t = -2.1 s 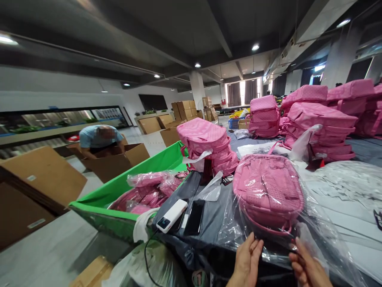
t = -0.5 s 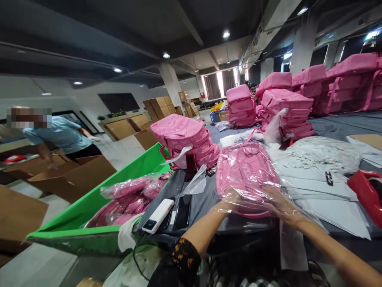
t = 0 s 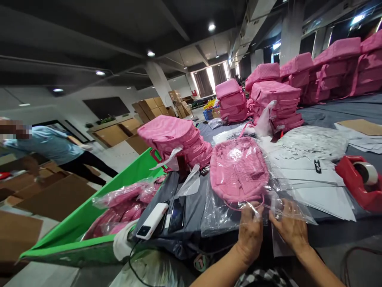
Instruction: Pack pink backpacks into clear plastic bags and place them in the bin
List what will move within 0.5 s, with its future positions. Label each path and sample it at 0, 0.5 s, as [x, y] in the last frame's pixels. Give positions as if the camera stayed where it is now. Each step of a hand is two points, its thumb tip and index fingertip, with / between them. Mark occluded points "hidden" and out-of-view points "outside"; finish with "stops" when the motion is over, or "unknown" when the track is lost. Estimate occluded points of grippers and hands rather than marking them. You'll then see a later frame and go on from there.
left hand: [259, 216]/[264, 204] [273, 227]/[284, 219]
right hand: [272, 208]/[278, 199] [280, 236]/[276, 219]

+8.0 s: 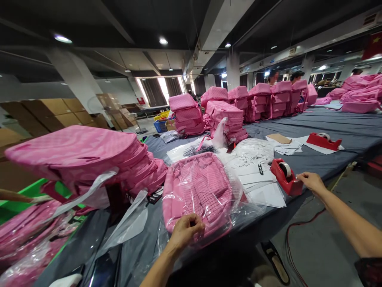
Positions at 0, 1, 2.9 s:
clear plastic bag: [202, 203] [201, 200] [206, 197]
left hand: [208, 225]/[200, 230] [203, 224]/[200, 228] [181, 227]/[181, 233]
right hand: [297, 174]/[302, 180] [221, 204]/[223, 194] [285, 181]/[295, 196]

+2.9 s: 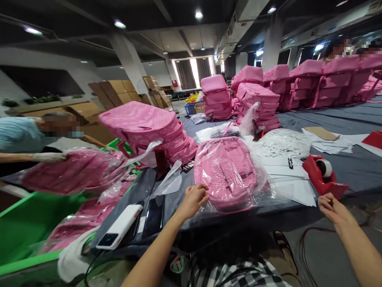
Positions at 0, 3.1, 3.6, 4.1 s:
left hand: [209, 196]/[208, 200] [223, 165]/[225, 157] [221, 152]/[221, 153] [226, 156]/[223, 153]
right hand: [324, 181]/[334, 200] [250, 154]/[249, 157] [247, 152]/[242, 146] [245, 146]/[243, 148]

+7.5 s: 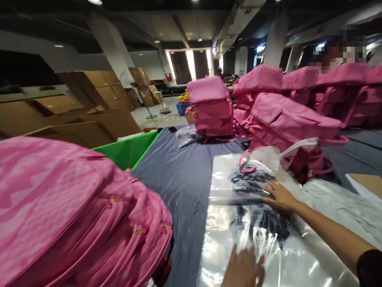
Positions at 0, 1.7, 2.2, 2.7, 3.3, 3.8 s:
pink backpack: [294, 120] hidden outside outside outside outside
stack of printed clear plastic bags: [257, 219] [268, 251] stops

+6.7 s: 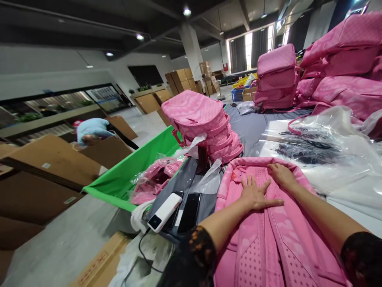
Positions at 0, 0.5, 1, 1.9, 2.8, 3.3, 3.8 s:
pink backpack: [269, 227] [263, 210] [273, 232] [271, 227] [267, 219] [265, 198] [265, 201]
left hand: [280, 202]/[266, 179] [272, 199]/[262, 180] [265, 183]/[261, 173] [272, 219]/[281, 227] [287, 238]/[267, 200] [286, 216]/[272, 189] [281, 211]/[271, 188]
right hand: [271, 173]/[265, 169] [274, 164]/[272, 160] [271, 211]/[261, 202] outside [265, 203]/[260, 193] [289, 167]/[289, 169] [322, 118]/[322, 130]

